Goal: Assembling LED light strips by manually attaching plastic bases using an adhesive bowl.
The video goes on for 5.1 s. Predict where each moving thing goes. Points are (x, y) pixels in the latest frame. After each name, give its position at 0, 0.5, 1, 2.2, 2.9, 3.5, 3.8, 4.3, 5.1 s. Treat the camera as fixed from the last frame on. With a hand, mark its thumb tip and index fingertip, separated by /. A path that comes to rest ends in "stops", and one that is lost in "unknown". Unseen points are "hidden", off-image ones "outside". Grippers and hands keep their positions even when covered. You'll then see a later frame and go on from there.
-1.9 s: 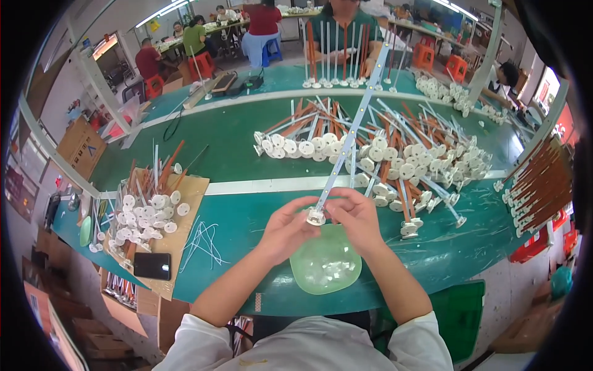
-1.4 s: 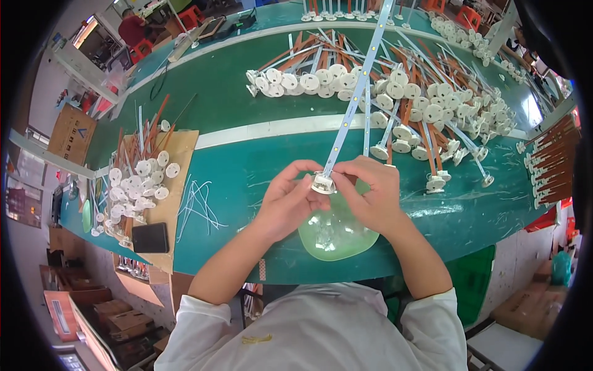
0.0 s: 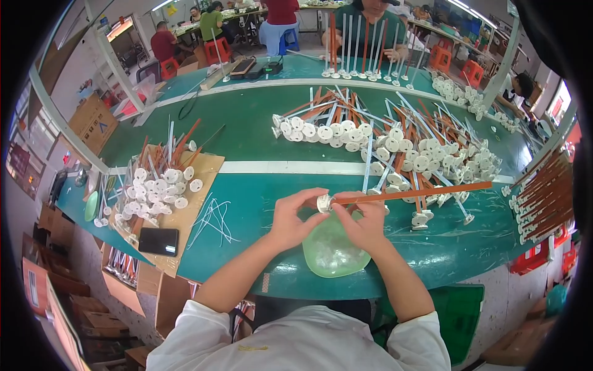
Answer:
LED strip with round white base: (403, 194) (405, 195) (163, 118) hidden hidden hidden hidden hidden hidden
LED strip with round white base: (367, 166) (367, 166) (367, 166) (367, 166) (367, 166) (371, 161) (349, 174) (339, 138) (298, 125)
left hand: (328, 216)/(328, 193) (336, 221)/(336, 206) (166, 168)/(155, 157) (83, 172)/(83, 170) (321, 177)/(322, 180) (320, 180)/(322, 185) (326, 199)/(343, 207) (327, 207)/(342, 197) (314, 179)/(321, 165)
right hand: (338, 209)/(339, 198) (347, 211)/(349, 202) (400, 230)/(401, 221) (425, 267)/(428, 266) (423, 267)/(426, 262) (375, 206)/(376, 194) (340, 214)/(342, 199) (342, 204)/(340, 195) (347, 211)/(347, 201)

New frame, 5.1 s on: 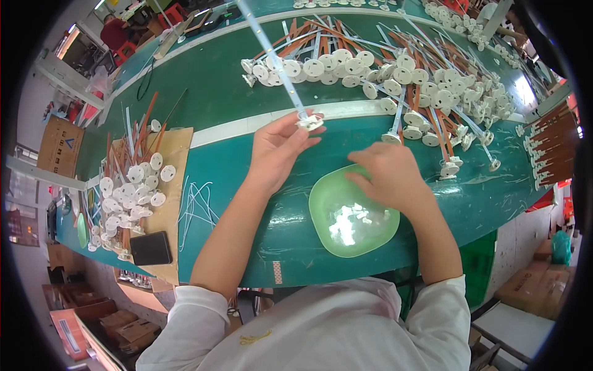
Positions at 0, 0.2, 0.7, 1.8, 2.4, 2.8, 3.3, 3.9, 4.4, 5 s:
light green plastic bowl: (353, 212) (339, 199) (341, 207) stops
LED strip with round white base: (276, 63) (291, 73) (293, 83) (289, 96) (283, 90) (287, 103) (277, 106) (269, 106) (254, 61) (85, 201)
left hand: (311, 132)/(317, 111) (321, 140)/(327, 120) (323, 144)/(325, 126) (329, 152)/(331, 125) (334, 152)/(335, 126) (330, 149)/(329, 131) (331, 161)/(331, 138) (347, 179)/(346, 138) (341, 167)/(341, 136) (93, 204)/(94, 209)
right hand: (361, 167)/(360, 154) (352, 163)/(352, 152) (346, 212)/(345, 207) (351, 157)/(349, 149) (350, 159)/(349, 150) (354, 158)/(353, 149) (348, 159)/(352, 151) (366, 170)/(371, 167) (371, 166)/(371, 160) (373, 162)/(372, 163)

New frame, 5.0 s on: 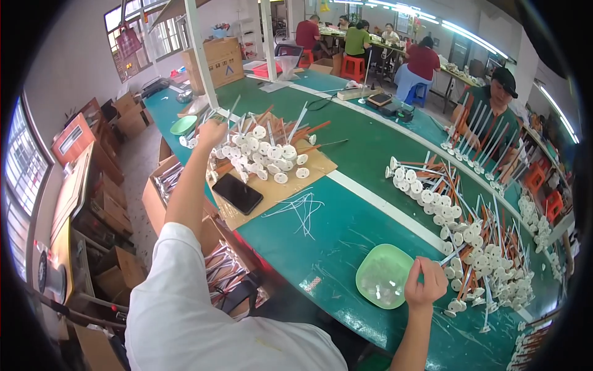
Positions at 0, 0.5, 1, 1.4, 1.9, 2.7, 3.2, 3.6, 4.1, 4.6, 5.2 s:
LED strip with round white base: hidden hidden hidden hidden hidden (553, 261) (506, 242) (470, 155) (457, 155) (441, 147) (445, 168)
left hand: (231, 124)/(226, 127) (381, 290)/(399, 318) (387, 274)/(373, 288) (382, 190)/(371, 214) (403, 215)/(389, 230) (410, 222)/(398, 233) (435, 289)/(453, 281) (436, 229)/(452, 228) (430, 222)/(448, 224) (432, 177)/(443, 190) (454, 208)/(443, 229)
right hand: (424, 260)/(424, 259) (336, 325)/(348, 317) (312, 347)/(322, 348) (435, 354)/(437, 354) (485, 308)/(487, 308) (544, 264)/(541, 271) (518, 228)/(514, 224) (446, 240)/(458, 232) (445, 232)/(452, 224) (432, 254)/(441, 243) (404, 282)/(406, 278)

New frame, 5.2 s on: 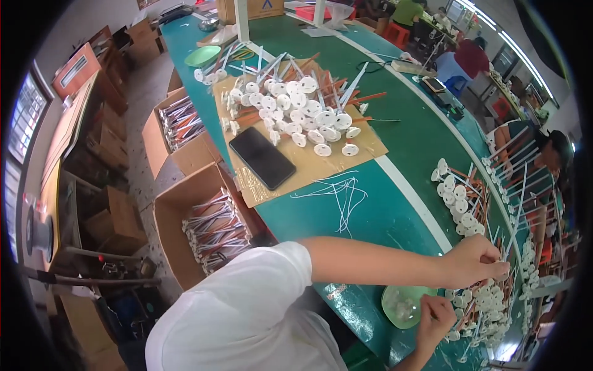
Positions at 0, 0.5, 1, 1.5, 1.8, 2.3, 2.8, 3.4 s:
LED strip with round white base: (514, 223) (501, 244) (494, 241) (494, 253) (492, 246) (490, 251) (495, 178) (384, 92)
left hand: (506, 267)/(488, 280) (493, 288)/(484, 300) (476, 276)/(479, 281) (475, 268)/(479, 281) (472, 281)/(478, 282) (467, 295)/(475, 291) (459, 219)/(461, 214) (383, 101)/(368, 90)
right hand: (424, 303)/(426, 299) (444, 310)/(447, 306) (433, 304)/(439, 302) (440, 309)/(446, 311) (463, 309)/(467, 312) (463, 309)/(469, 310) (456, 319)/(464, 317) (460, 367)/(462, 364)

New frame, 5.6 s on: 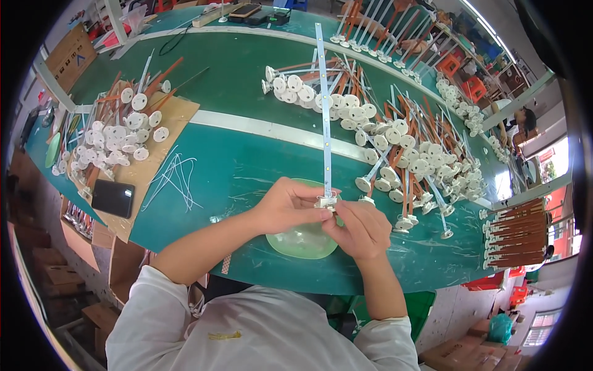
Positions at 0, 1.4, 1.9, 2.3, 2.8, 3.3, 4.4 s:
LED strip with round white base: (325, 116) (332, 128) (369, 152) (375, 152) (364, 160) (370, 171) (366, 143)
left hand: (327, 215)/(342, 193) (316, 220)/(337, 197) (313, 220)/(336, 204) (316, 222)/(338, 205) (317, 216)/(336, 197) (320, 218)/(334, 200) (320, 207)/(335, 189)
right hand: (335, 208)/(342, 204) (340, 217)/(346, 209) (336, 215)/(338, 208) (336, 214)/(335, 206) (328, 207)/(329, 199) (328, 204)/(328, 199) (338, 203)/(339, 197)

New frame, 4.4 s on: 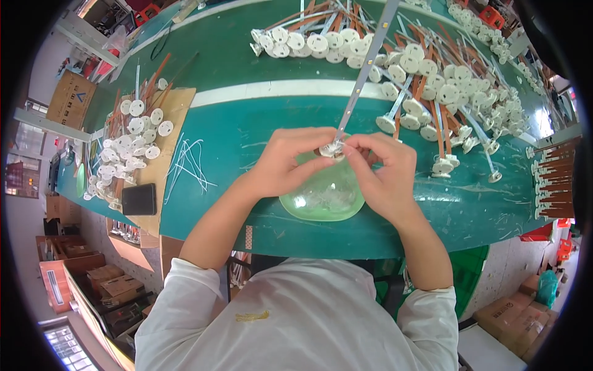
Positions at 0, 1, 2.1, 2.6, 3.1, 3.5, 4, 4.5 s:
LED strip with round white base: (363, 74) (89, 184) hidden hidden hidden hidden hidden hidden
LED strip with round white base: hidden hidden (361, 30) (341, 71) (337, 59) (312, 57) (265, 45) (253, 53)
left hand: (329, 161)/(342, 136) (88, 195)/(88, 196) (302, 106)/(305, 111) (325, 144)/(341, 130) (324, 179)/(340, 149) (318, 177)/(332, 147) (304, 142)/(311, 110) (293, 130)/(301, 104)
right hand: (348, 152)/(348, 144) (418, 212)/(426, 209) (379, 46)/(371, 38) (350, 142)/(350, 123) (337, 170)/(336, 170) (338, 172)/(337, 171) (331, 199)/(327, 183) (332, 176)/(329, 171)

